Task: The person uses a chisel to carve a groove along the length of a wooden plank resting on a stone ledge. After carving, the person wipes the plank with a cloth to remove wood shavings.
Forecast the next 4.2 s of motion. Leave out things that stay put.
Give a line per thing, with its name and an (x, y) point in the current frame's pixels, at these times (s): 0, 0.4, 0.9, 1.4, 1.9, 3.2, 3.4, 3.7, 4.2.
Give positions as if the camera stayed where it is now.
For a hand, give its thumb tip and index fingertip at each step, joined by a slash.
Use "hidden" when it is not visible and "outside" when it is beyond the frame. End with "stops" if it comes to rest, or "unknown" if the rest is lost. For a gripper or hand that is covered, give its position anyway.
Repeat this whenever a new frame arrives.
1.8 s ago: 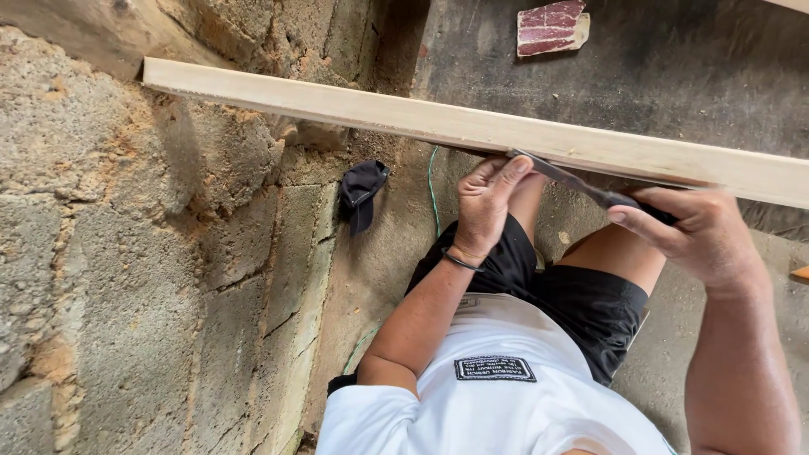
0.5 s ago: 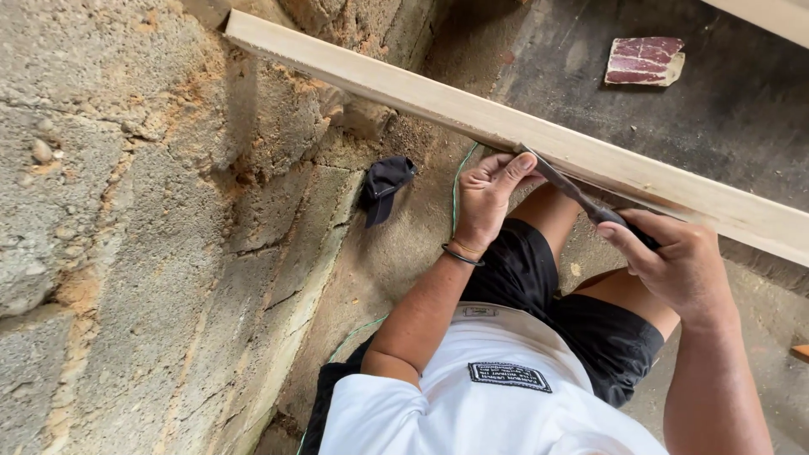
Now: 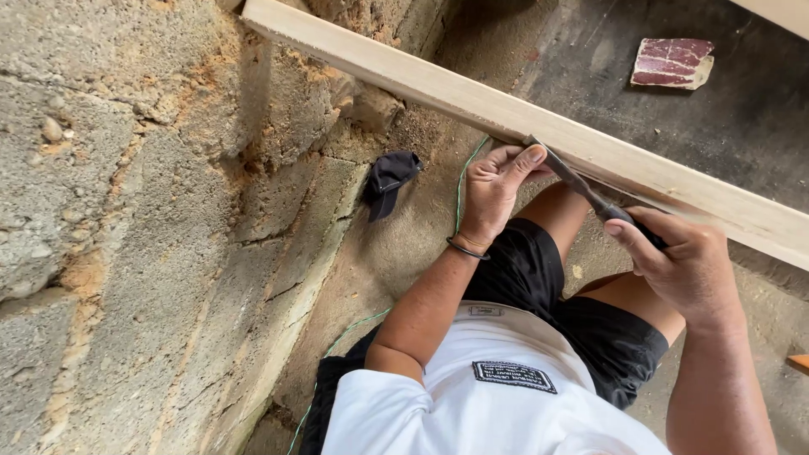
metal chisel with dark handle: (593, 198) (572, 186) (565, 182) (544, 176) (565, 191) (544, 175) (526, 170) (498, 160) (450, 141)
left hand: (538, 152)/(543, 157) (517, 140)/(523, 146) (509, 138)/(516, 144) (490, 134)/(497, 136) (516, 137)/(520, 143) (490, 129)/(493, 135) (469, 122)/(474, 127) (445, 112)/(449, 119) (396, 95)/(403, 106)
right hand: (611, 226)/(622, 238) (589, 214)/(598, 227) (579, 210)/(592, 231) (560, 206)/(563, 201) (583, 220)/(573, 209) (562, 203)/(557, 195) (540, 195)/(539, 194) (511, 181)/(515, 196) (461, 161)/(466, 174)

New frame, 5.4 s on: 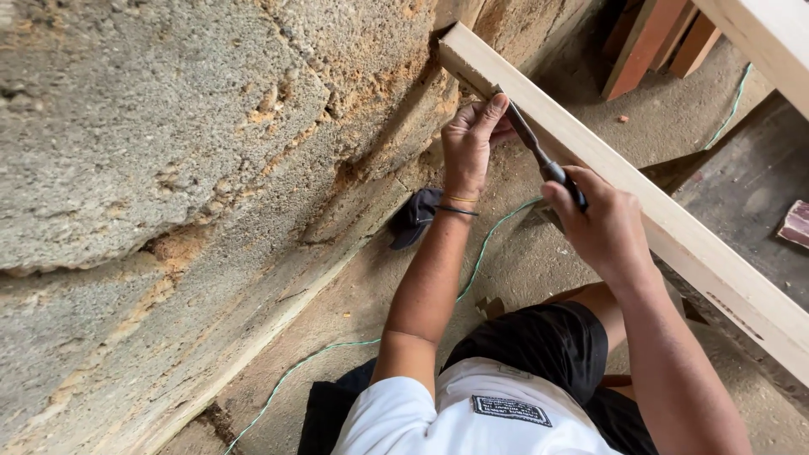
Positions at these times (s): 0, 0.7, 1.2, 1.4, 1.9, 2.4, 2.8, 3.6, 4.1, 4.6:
metal chisel with dark handle: (541, 155) (579, 168) (593, 175) (591, 173) (575, 159) (560, 146) (562, 142) (563, 138) (547, 125) (515, 105)
left hand: (503, 96)/(506, 110) (530, 123)/(522, 124) (542, 139)/(514, 127) (539, 136)/(514, 128) (519, 126)/(516, 127) (508, 114)/(515, 119) (506, 111)/(516, 122) (504, 104)/(493, 77) (486, 92)/(493, 78) (481, 87)/(495, 70)
right hand: (552, 185)/(557, 167) (594, 195)/(595, 165) (614, 207)/(613, 177) (613, 205)/(613, 175) (596, 189)/(593, 160) (578, 177)/(578, 147) (579, 173)/(579, 143) (586, 168)/(581, 137) (566, 156)/(563, 125) (529, 131)/(529, 99)

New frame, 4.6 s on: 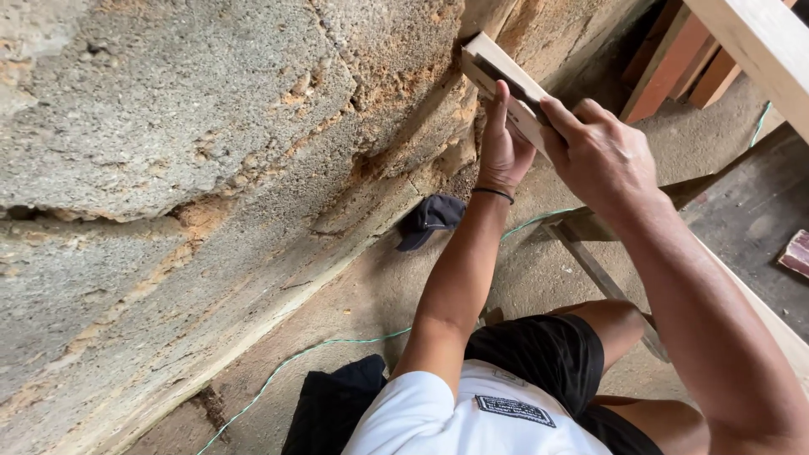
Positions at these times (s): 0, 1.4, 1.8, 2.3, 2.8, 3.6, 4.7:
metal chisel with dark handle: (531, 105) (523, 96) (528, 107) outside outside outside outside
left hand: (500, 87)/(515, 73) (469, 95)/(518, 67) (461, 90)/(500, 64) (523, 111)/(532, 94) (726, 286)/(694, 258) (657, 258)/(709, 238) outside
right hand: (542, 130)/(544, 101) (534, 125)/(539, 92) (530, 134)/(537, 115) outside outside outside outside

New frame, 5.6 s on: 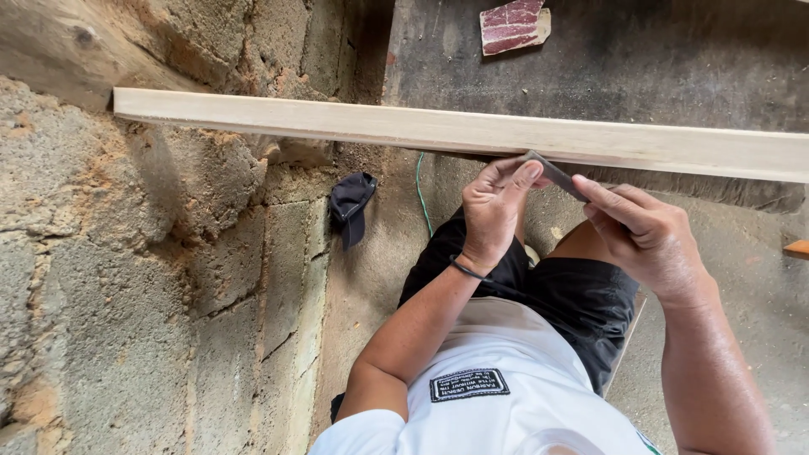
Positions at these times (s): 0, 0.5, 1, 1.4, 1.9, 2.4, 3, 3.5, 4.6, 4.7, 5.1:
metal chisel with dark handle: (587, 198) (587, 232) (608, 230) (629, 215) (629, 208) (628, 206) (623, 205) (620, 202) (550, 187) (554, 189) (583, 195)
left hand: (534, 172)/(532, 161) (519, 187)/(519, 186) (558, 181)/(555, 178) (567, 168)/(571, 169) (563, 165)/(569, 167) (563, 165)/(569, 167) (550, 166)/(554, 172) (551, 167)/(554, 170) (481, 159)/(483, 165) (486, 159)/(490, 164) (517, 159)/(521, 162)
right hand: (590, 210)/(577, 182) (587, 240)/(583, 225) (616, 270)/(614, 222) (645, 252)/(646, 207) (647, 247)/(648, 201) (648, 244)/(647, 197) (641, 240)/(635, 196) (641, 239)/(634, 194) (575, 218)/(565, 179) (580, 224)/(569, 179) (606, 232)/(598, 186)

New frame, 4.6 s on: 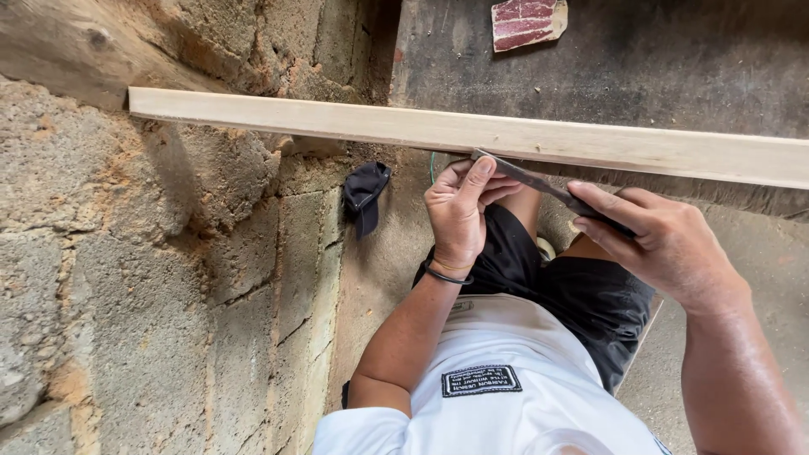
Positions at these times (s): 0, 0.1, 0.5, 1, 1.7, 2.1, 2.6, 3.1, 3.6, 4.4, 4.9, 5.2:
metal chisel with dark handle: (559, 193) (563, 196) (593, 203) (587, 202) (533, 198) (705, 231) (703, 220) (704, 220) (652, 206) (628, 199) (610, 194) (606, 192)
left hand: (488, 163)/(491, 169) (493, 163)/(498, 167) (525, 164)/(530, 167) (518, 165)/(525, 169) (464, 166)/(466, 171) (636, 187)/(647, 192) (627, 180)/(636, 185) (630, 178)/(641, 183) (577, 170)/(587, 178) (554, 169)/(565, 174) (534, 168)/(546, 173) (530, 169)/(540, 173)
right hand: (584, 226)/(575, 186) (589, 233)/(579, 186) (616, 242)/(609, 194) (610, 242)/(603, 196) (558, 229)/(546, 188) (718, 262)/(732, 229) (718, 246)/(726, 218) (720, 244)/(727, 216) (671, 233)/(677, 202) (650, 226)/(659, 195) (634, 220)/(641, 198) (630, 219)/(637, 198)

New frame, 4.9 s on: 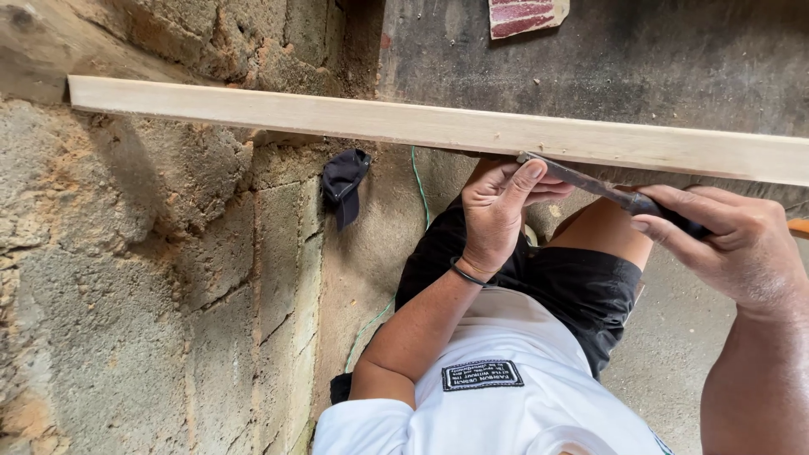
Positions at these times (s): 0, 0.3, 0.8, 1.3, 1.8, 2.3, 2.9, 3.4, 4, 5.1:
metal chisel with dark handle: (617, 196) (612, 194) (599, 198) (570, 192) (525, 185) (533, 192) (497, 186) (508, 191) (496, 189) (461, 179)
left hand: (538, 168)/(549, 173) (534, 169)/(544, 173) (524, 171)/(535, 171) (493, 164)/(502, 169) (451, 161)/(461, 166) (456, 158)/(469, 166) (419, 155)/(432, 162) (434, 156)/(449, 168) (419, 156)/(434, 168) (383, 146)/(399, 160)
right hand: (640, 221)/(647, 199) (636, 221)/(643, 198) (618, 222)/(631, 197) (591, 214)/(598, 194) (552, 209)/(555, 186) (558, 216)/(561, 190) (520, 213)/(516, 183) (534, 216)/(536, 192) (524, 216)/(527, 189) (488, 206)/(486, 175)

